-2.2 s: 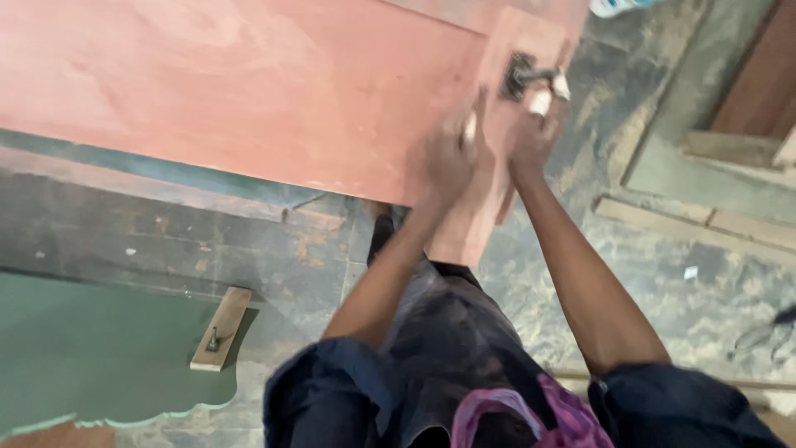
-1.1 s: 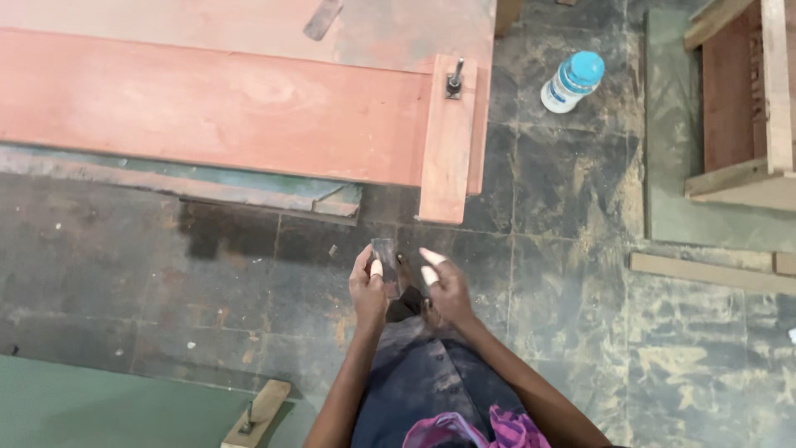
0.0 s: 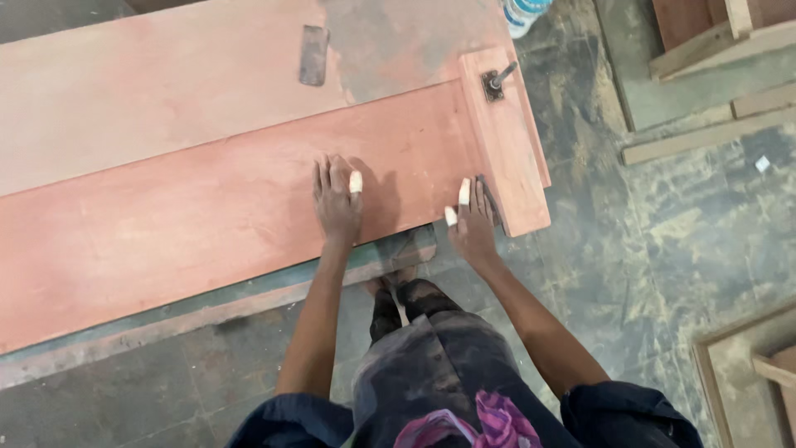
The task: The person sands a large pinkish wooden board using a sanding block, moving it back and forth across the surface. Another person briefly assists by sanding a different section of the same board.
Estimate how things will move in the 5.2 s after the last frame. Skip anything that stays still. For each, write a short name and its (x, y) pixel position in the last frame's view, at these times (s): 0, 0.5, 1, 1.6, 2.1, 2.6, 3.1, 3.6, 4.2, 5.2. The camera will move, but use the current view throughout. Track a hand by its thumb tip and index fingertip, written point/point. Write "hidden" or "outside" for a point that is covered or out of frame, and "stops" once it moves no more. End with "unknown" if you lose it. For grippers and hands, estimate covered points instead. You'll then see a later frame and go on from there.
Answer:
small dark gray sanding block: (483, 202) (484, 200) (472, 152) (475, 150) (487, 195) (486, 159) (406, 139) (379, 132) (387, 125) (288, 131)
left hand: (364, 191)/(343, 170) (379, 187)/(352, 160) (423, 172)/(418, 141) (430, 168)/(428, 136) (424, 168)/(424, 136) (431, 167)/(428, 138) (381, 159)/(373, 138) (337, 168)/(313, 142) (318, 165)/(307, 136) (232, 179)/(206, 156)
right hand: (452, 221)/(472, 193) (443, 192)/(464, 158) (444, 171)/(466, 138) (450, 172)/(468, 140) (444, 167)/(465, 130) (450, 174)/(471, 137) (391, 153)/(410, 117) (365, 148)/(382, 110) (359, 148)/(370, 108) (299, 173)/(285, 149)

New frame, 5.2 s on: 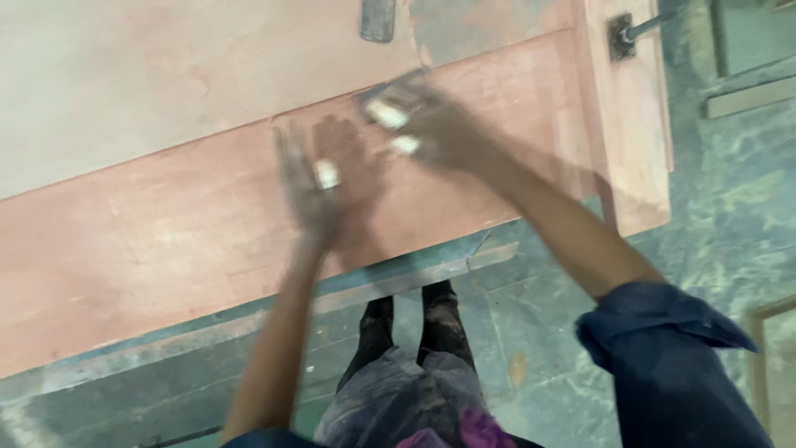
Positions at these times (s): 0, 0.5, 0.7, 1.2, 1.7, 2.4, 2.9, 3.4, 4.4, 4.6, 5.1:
small dark gray sanding block: (393, 95) (330, 117) (431, 101) (495, 86) (443, 98) (527, 95) (428, 153) (422, 188) (441, 227) (546, 182) (498, 221)
left hand: (331, 166)/(298, 132) (278, 175)/(240, 147) (278, 173)/(239, 147) (272, 171)/(234, 143) (263, 183)/(231, 149) (278, 178)/(250, 146) (309, 185)/(294, 146) (359, 207)/(355, 163) (417, 240)/(407, 197) (405, 253)/(394, 215) (393, 262)/(377, 224)
right hand: (401, 152)/(386, 118) (354, 165)/(341, 140) (400, 156)/(398, 128) (379, 165)/(382, 132) (346, 172)/(348, 134) (386, 183)/(396, 145) (429, 182)/(445, 148) (420, 217)/(420, 185) (460, 238)/(473, 210) (503, 214)/(529, 185) (454, 254)/(469, 230)

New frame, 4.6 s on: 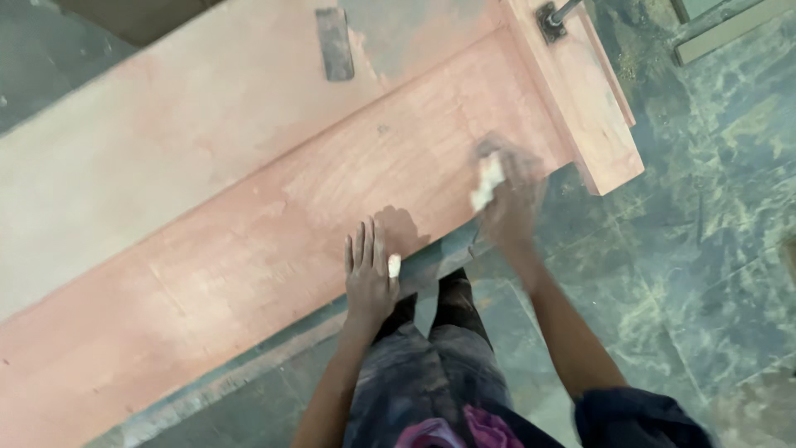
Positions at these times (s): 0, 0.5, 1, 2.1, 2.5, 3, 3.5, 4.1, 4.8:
small dark gray sanding block: (505, 159) (477, 207) (397, 241) (521, 114) (500, 45) (401, 109) (414, 96) (283, 176) (262, 172)
left hand: (396, 259)/(376, 227) (388, 270)/(364, 240) (395, 274)/(370, 245) (454, 204)/(436, 172) (457, 188)/(435, 157) (464, 198)/(442, 170) (441, 253)/(424, 221) (259, 336)/(239, 319) (222, 302)/(191, 292)
right hand: (477, 199)/(491, 166) (446, 249)/(452, 223) (413, 267)/(408, 235) (492, 152)/(515, 109) (473, 91)/(492, 47) (391, 142)/(389, 108) (377, 108)/(390, 77) (263, 201)/(261, 167) (275, 214)/(254, 194)

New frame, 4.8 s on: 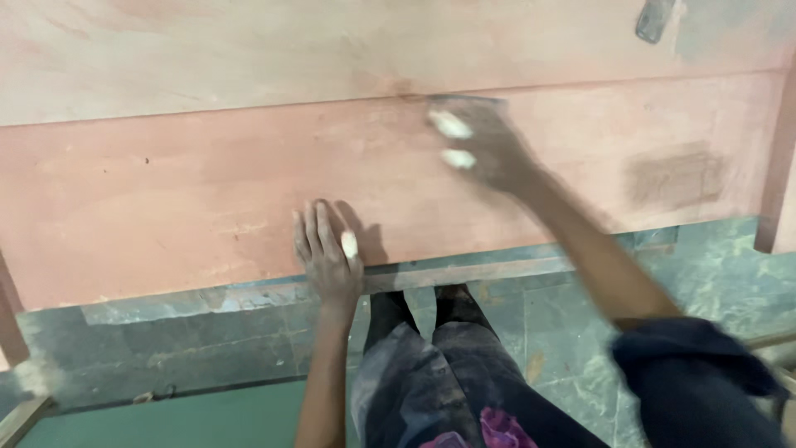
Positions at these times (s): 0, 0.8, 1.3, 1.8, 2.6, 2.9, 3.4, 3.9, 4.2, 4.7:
small dark gray sanding block: (468, 108) (419, 106) (394, 119) (347, 128) (340, 185) (180, 183) (212, 184) (364, 187) (92, 196) (251, 184)
left hand: (358, 229)/(328, 203) (376, 218)/(339, 193) (310, 222)/(271, 196) (303, 226)/(261, 206) (253, 244)/(209, 234) (241, 249)/(196, 250) (241, 256)/(193, 260) (276, 253)/(220, 256) (252, 248)/(209, 259) (258, 251)/(208, 258)
right hand: (453, 160)/(444, 127) (399, 164)/(388, 123) (379, 171)/(357, 134) (341, 174)/(312, 142) (338, 225)/(302, 188) (203, 217)/(163, 187) (224, 220)/(186, 193) (294, 219)/(264, 194) (108, 233)/(67, 211) (258, 212)/(225, 188)

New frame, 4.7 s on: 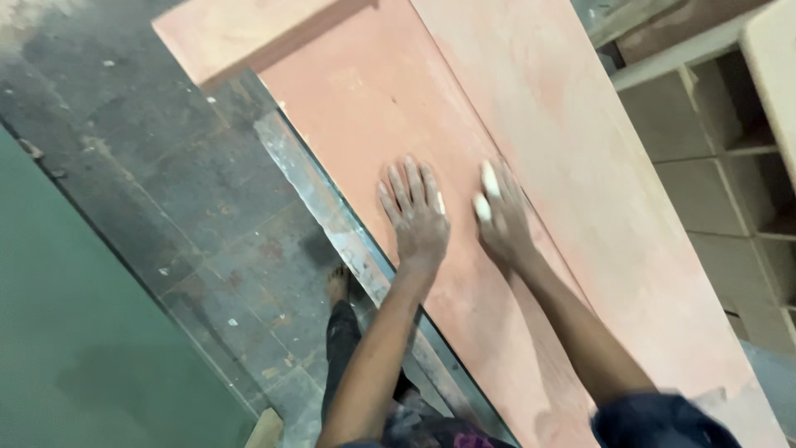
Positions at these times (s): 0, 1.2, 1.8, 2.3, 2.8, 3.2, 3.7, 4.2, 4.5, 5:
small dark gray sanding block: (506, 184) (429, 45) (417, 46) outside (424, 1) outside (337, 19) outside outside outside
left hand: (437, 204)/(422, 168) (421, 193)/(412, 151) (454, 221)/(440, 187) (370, 59)/(369, 25) outside outside outside outside outside outside
right hand: (480, 195)/(489, 163) (389, 73)/(402, 29) (394, 81)/(405, 40) (386, 26)/outside outside outside (306, 44)/(344, 5) outside outside outside

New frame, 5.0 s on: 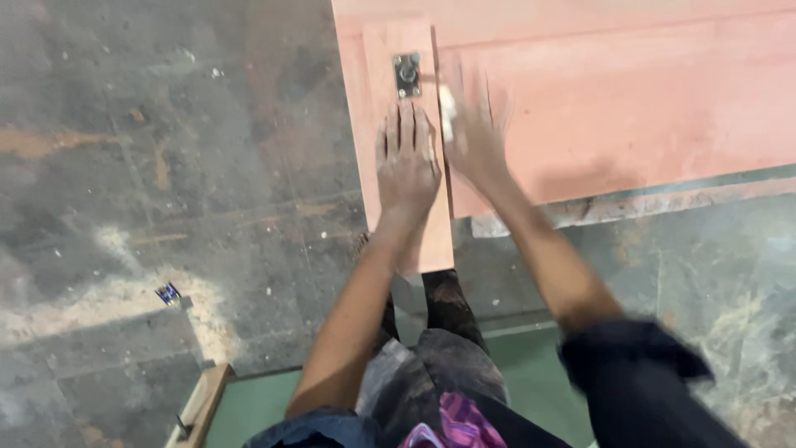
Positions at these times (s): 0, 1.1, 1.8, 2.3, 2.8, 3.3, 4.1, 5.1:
small dark gray sanding block: (458, 90) (444, 70) (448, 76) (514, 72) (461, 194) (456, 196) (492, 194) (512, 183)
left hand: (428, 138)/(417, 106) (417, 140)/(409, 101) (416, 138)/(409, 104) (415, 139)/(405, 104) (415, 133)/(405, 99) (415, 132)/(407, 90) (415, 134)/(412, 88) (403, 149)/(397, 113)
right hand: (447, 146)/(438, 107) (440, 117)/(435, 72) (443, 111)/(444, 69) (490, 108)/(496, 70) (450, 200)/(445, 158) (453, 208)/(444, 191) (485, 220)/(483, 182) (470, 228)/(495, 179)

